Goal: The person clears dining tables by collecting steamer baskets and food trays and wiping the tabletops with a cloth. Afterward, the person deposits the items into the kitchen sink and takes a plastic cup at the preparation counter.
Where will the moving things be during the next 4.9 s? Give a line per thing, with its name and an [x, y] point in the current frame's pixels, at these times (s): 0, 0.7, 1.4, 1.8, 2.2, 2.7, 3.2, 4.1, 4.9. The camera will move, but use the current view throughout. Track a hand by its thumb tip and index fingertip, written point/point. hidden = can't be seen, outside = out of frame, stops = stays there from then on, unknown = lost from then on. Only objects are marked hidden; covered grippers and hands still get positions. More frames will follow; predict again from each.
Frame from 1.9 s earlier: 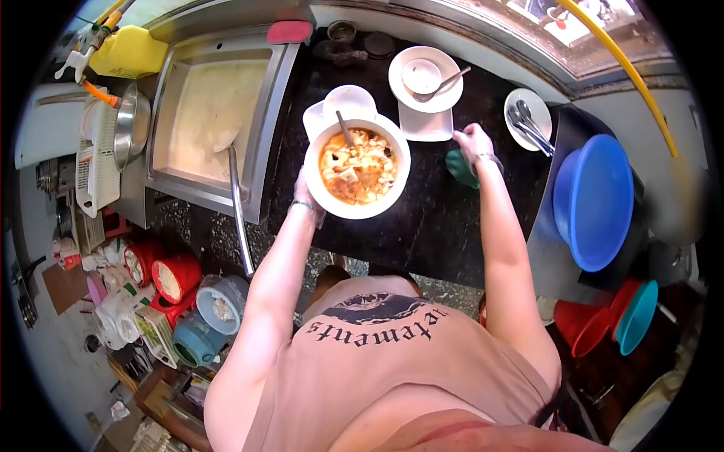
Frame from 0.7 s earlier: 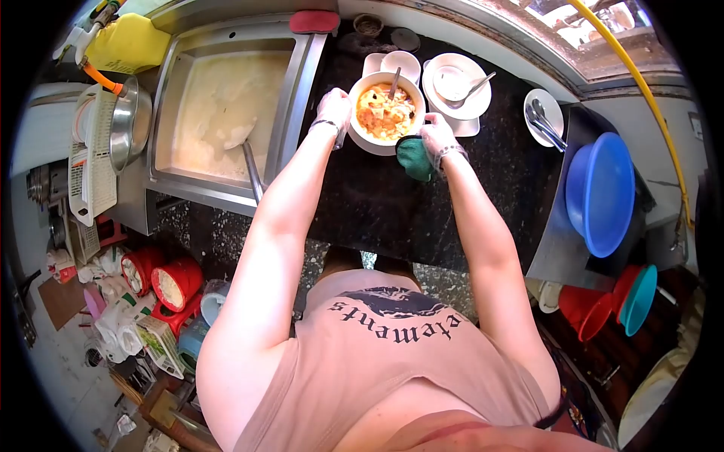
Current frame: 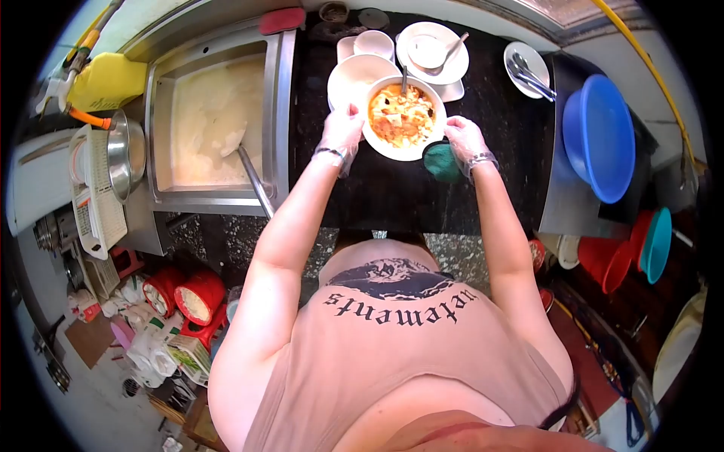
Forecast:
white disposable soup bowl: [403, 118] [427, 150] [427, 150] [427, 150] [405, 182] [324, 313] [255, 396] [236, 409] [220, 352]
metal spoon: [404, 81] [418, 116] [365, 85] [368, 118] [368, 118] [368, 118] hidden hidden hidden
green cleaning cloth: [441, 162] [463, 190] [463, 214] [459, 186] [451, 203] [376, 293] [269, 366] [245, 365] hidden
left hand: [363, 114]/[362, 116] [418, 117]/[418, 104] [349, 105]/[347, 98] [399, 146]/[391, 141] [369, 185]/[376, 180] [306, 329]/[316, 306] [259, 401]/[257, 385] [241, 407]/[243, 409] [232, 348]/[229, 335]
right hand: [444, 129]/[442, 127] [466, 160]/[466, 152] [473, 185]/[474, 176] [457, 162]/[455, 150] [440, 168]/[431, 162] [336, 282]/[331, 272] [238, 365]/[239, 359] [221, 361]/[225, 349] [400, 370]/[405, 369]

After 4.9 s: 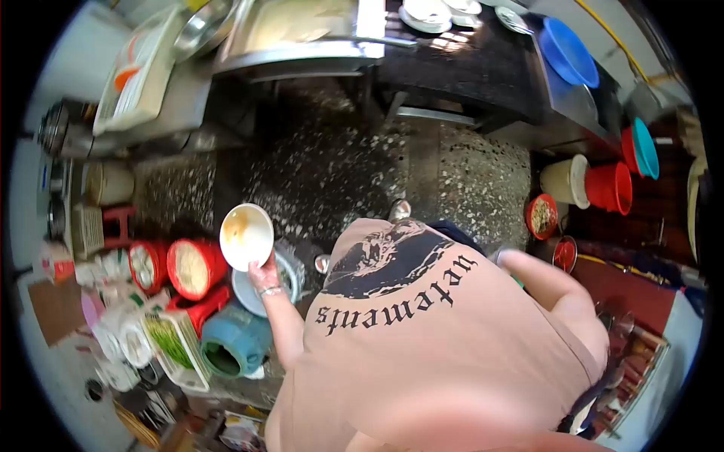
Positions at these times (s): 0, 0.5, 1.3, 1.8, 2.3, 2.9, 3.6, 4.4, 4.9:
white disposable soup bowl: [247, 237] [461, 62] [519, 61] hidden hidden hidden hidden hidden hidden
green cleaning cloth: hidden hidden [443, 312] [472, 379] [463, 433] outside outside outside outside
left hand: [257, 259]/[253, 245] [432, 73]/[430, 72] [530, 152]/[518, 152] [565, 298]/[562, 291] [517, 439]/[516, 437] [505, 451]/[508, 446] outside outside outside
right hand: [489, 268]/[491, 269] [492, 292]/[491, 294] [460, 310]/[453, 312] [475, 385]/[469, 386] [437, 422]/[433, 419] outside outside outside outside

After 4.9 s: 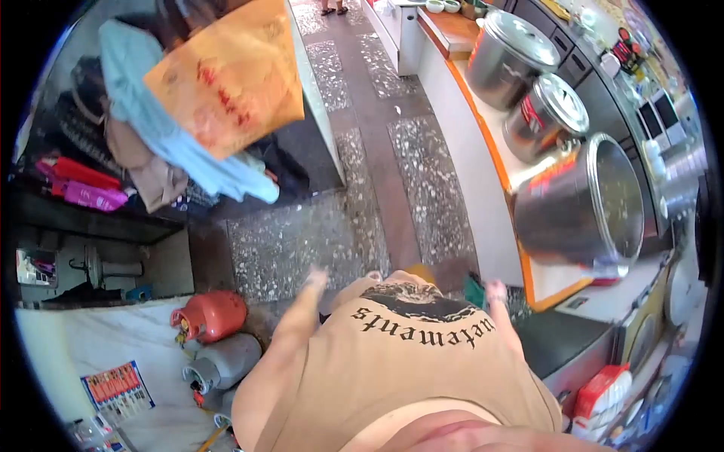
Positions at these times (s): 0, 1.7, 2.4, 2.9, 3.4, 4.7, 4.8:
green cleaning cloth: [474, 292] outside [216, 11] [182, 31] [151, 55] [101, 90] [102, 90]
left hand: [328, 279]/[323, 272] [265, 38]/[264, 42] [193, 32]/[192, 37] [161, 63]/[161, 67] [127, 85]/[127, 88] [95, 127]/[95, 128] [92, 123]/[93, 124]
right hand: [487, 286]/[490, 288] outside [246, 5]/[247, 6] [183, 28]/[185, 27] [149, 55]/[151, 55] [101, 84]/[102, 85] [102, 86]/[103, 86]

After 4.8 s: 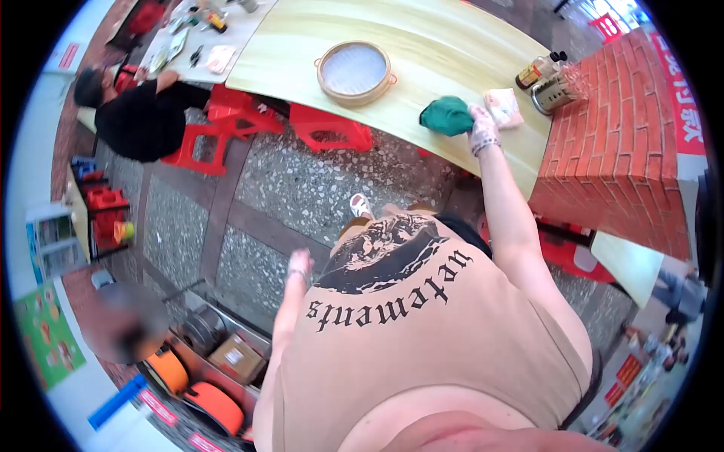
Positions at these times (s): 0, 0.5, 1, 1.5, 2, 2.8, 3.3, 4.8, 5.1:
green cleaning cloth: [447, 115] [427, 85] [404, 72] [441, 93] [539, 179] [447, 376] [525, 379] [654, 282] [654, 261]
bamboo steamer basket: [354, 72] [354, 72] [347, 74] [317, 80] [379, 138] [559, 275] [596, 311] [624, 271] [624, 271]
left hand: [310, 259]/[308, 257] [331, 84]/[325, 90] [326, 86]/[329, 87] [295, 90]/[294, 89] [361, 153]/[363, 153] [572, 272]/[567, 261] [607, 318]/[606, 309] [664, 247]/[666, 239] [655, 229]/[655, 226]
right hand: [471, 106]/[471, 104] [405, 98]/[426, 82] [395, 85]/[399, 71] [430, 97]/[431, 88] [528, 188]/[534, 181] [457, 373]/[450, 370] [532, 376]/[530, 374] [651, 283]/[655, 279] [650, 267]/[654, 259]

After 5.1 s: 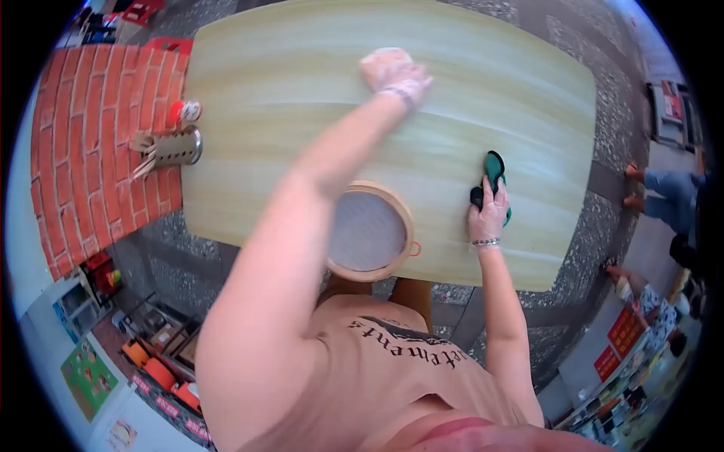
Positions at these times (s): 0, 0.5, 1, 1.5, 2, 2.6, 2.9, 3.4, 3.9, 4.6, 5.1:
green cleaning cloth: [491, 183] [303, 73] [452, 59] [565, 115] [410, 148] [399, 206] [476, 238] [572, 354] [635, 246] [653, 73] hidden
bamboo steamer basket: [366, 231] [366, 231] [363, 227] [350, 221] [322, 210] [300, 237] [394, 235] [563, 253] [596, 186] [621, 35] hidden
white and orange tissue pack: [385, 68] [203, 125] stops
left hand: [416, 91]/[417, 84] [296, 194]/[290, 178] [319, 208]/[318, 190] [343, 238]/[329, 225] [317, 247]/[307, 234] [278, 282]/[273, 261] [381, 288]/[376, 264] [565, 296]/[558, 283] [611, 225]/[600, 215] [644, 46]/[636, 44] unknown
right hand: [478, 205]/[487, 178] [291, 76]/[293, 69] [431, 54]/[433, 54] [561, 121]/[565, 118] [430, 161]/[430, 158] [400, 239]/[401, 228] [490, 278]/[490, 270] [580, 355]/[582, 350] [645, 263]/[647, 253] [656, 171]/[654, 171] unknown

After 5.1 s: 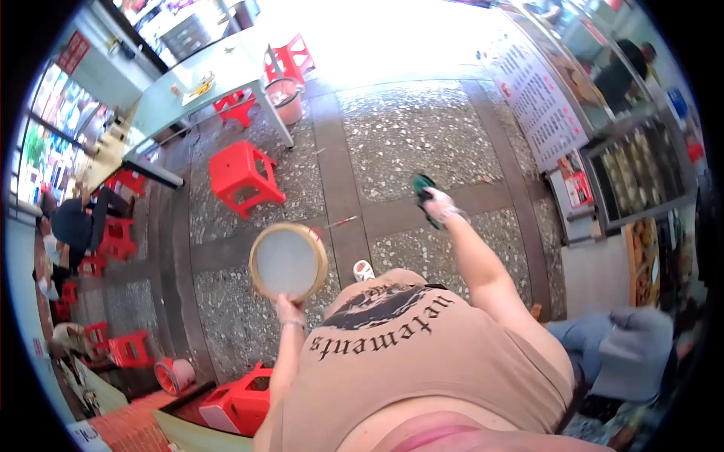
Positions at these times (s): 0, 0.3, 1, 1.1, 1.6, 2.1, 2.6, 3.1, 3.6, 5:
green cleaning cloth: [427, 197] [385, 130] [308, 31] [306, 34] [260, 29] [250, 31] stops
bamboo steamer basket: [288, 262] [278, 145] [238, 49] [234, 43] [237, 32] [235, 18] outside outside outside outside
left hand: [286, 292]/[286, 286] [272, 179]/[272, 182] [239, 69]/[238, 77] [236, 61]/[234, 70] [243, 46]/[241, 54] [239, 30]/[237, 39] outside/[268, 2] outside outside outside
right hand: [429, 206]/[426, 194] [474, 227]/[475, 230] [299, 21]/[297, 20] [293, 21]/[291, 21] [254, 18]/[251, 18] [248, 16]/[248, 20] outside outside outside outside

